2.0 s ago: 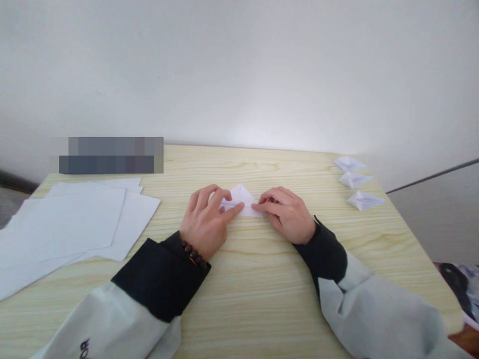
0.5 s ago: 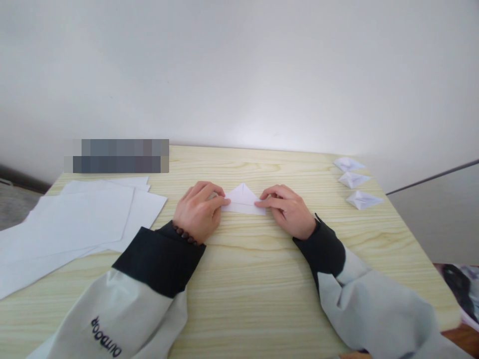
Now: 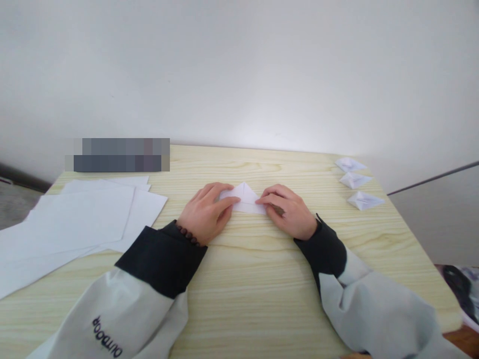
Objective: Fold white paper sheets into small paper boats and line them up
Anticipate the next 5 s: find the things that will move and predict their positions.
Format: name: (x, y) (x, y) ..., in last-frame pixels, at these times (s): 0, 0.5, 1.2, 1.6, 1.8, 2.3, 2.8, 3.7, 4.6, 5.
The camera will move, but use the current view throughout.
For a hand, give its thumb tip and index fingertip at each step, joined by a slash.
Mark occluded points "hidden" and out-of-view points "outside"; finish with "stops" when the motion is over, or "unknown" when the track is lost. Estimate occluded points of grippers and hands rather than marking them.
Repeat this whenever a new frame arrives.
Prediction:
folded white paper: (245, 199) (246, 201) (246, 204) (245, 203) (245, 203) (245, 199) (248, 204) stops
left hand: (229, 205)/(239, 201) (235, 208)/(241, 203) (236, 208)/(240, 204) (234, 205)/(236, 195) (234, 205)/(236, 197) (233, 203)/(234, 203) (239, 208)/(240, 204) (243, 211)/(241, 209) (241, 211)/(249, 201) (244, 209)/(241, 205)
right hand: (268, 205)/(256, 205) (262, 206)/(256, 201) (263, 206)/(256, 200) (262, 205)/(256, 201) (263, 205)/(257, 201) (263, 204)/(259, 199) (265, 209)/(264, 208) (256, 215)/(256, 210) (257, 213)/(257, 201) (258, 212)/(265, 220)

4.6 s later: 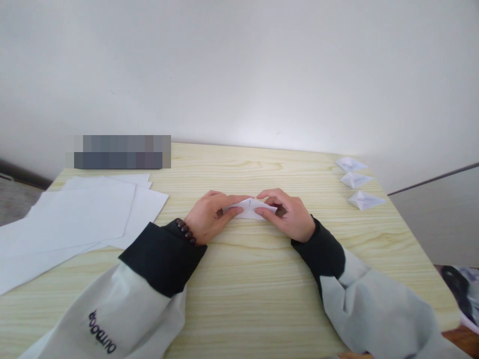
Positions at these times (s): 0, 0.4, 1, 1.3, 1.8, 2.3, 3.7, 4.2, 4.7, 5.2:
folded white paper: (250, 208) (249, 206) (240, 210) (244, 192) (247, 199) (246, 197) (244, 200) stops
left hand: (242, 209)/(250, 199) (245, 207)/(241, 203) (242, 198)/(240, 200) (242, 202)/(238, 199) (241, 203)/(237, 200) (238, 197)/(233, 193) (239, 199)/(233, 197) (240, 200)/(234, 199) stops
right hand: (258, 212)/(258, 200) (259, 210)/(265, 218) (251, 210)/(251, 209) (253, 195)/(253, 197) (255, 196)/(257, 195) (259, 192)/(257, 200) (253, 201)/(255, 199) (253, 202)/(255, 202) stops

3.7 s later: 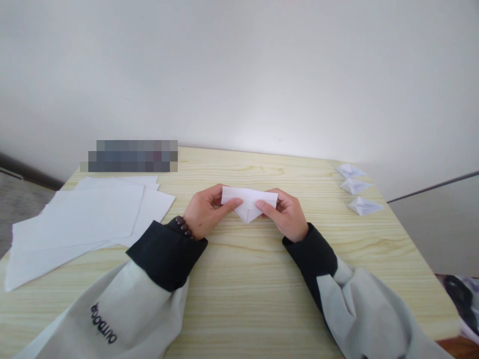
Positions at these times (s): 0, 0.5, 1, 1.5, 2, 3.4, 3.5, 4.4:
left hand: (244, 202)/(238, 200) (244, 203)/(238, 202) (247, 206)/(239, 197) (246, 205)/(240, 199) (246, 205)/(239, 199) (245, 202)/(239, 198) (243, 201)/(240, 198) (243, 199)/(237, 187)

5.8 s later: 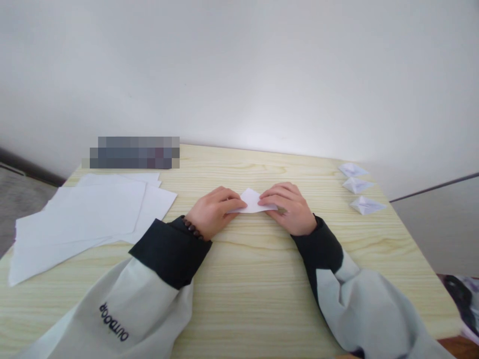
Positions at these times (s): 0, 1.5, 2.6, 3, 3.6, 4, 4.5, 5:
left hand: (240, 208)/(246, 208) (235, 200)/(234, 202) (241, 201)/(240, 199) (241, 200)/(239, 200) (239, 200)/(239, 194) (237, 200)/(237, 194) (248, 208)/(249, 205) (248, 205)/(252, 203)
right hand: (263, 206)/(259, 207) (265, 200)/(261, 192) (265, 200)/(256, 196) (265, 199)/(259, 197) (269, 203)/(249, 209) (288, 200)/(270, 209) (270, 209)/(263, 206) (260, 204)/(256, 202)

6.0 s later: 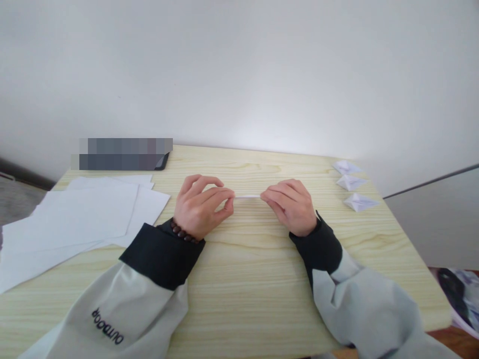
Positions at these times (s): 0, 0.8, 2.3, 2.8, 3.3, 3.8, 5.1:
left hand: (226, 195)/(232, 197) (234, 201)/(242, 198) (233, 197)/(234, 196) (240, 202)/(240, 192) (237, 201)/(236, 201) (230, 195)/(233, 194) (236, 198)/(241, 198)
right hand: (268, 199)/(263, 199) (259, 204)/(254, 204) (262, 200)/(257, 200) (258, 204)/(253, 205) (255, 204)/(253, 206) (260, 199)/(257, 201) (261, 202)/(254, 201)

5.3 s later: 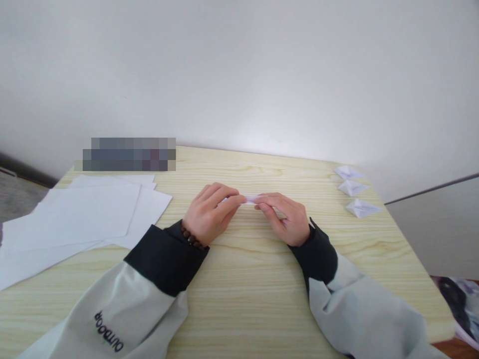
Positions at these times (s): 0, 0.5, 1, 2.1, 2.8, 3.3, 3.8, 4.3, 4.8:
folded white paper: (248, 199) (248, 203) (245, 204) (250, 205) (249, 202) (247, 199) (246, 199) (248, 202) (242, 231)
left hand: (239, 204)/(247, 202) (244, 212)/(252, 208) (242, 210)/(249, 205) (247, 213)/(248, 212) (242, 208)/(252, 207) (237, 203)/(249, 194) (238, 202)/(246, 189) (241, 208)/(253, 194) (252, 216)/(256, 212)
right hand: (264, 207)/(254, 207) (261, 209)/(253, 208) (266, 206)/(262, 204) (257, 211)/(256, 212) (259, 210)/(255, 211) (267, 203)/(261, 205) (269, 200)/(262, 199) (269, 202)/(261, 201) (261, 212)/(255, 211)

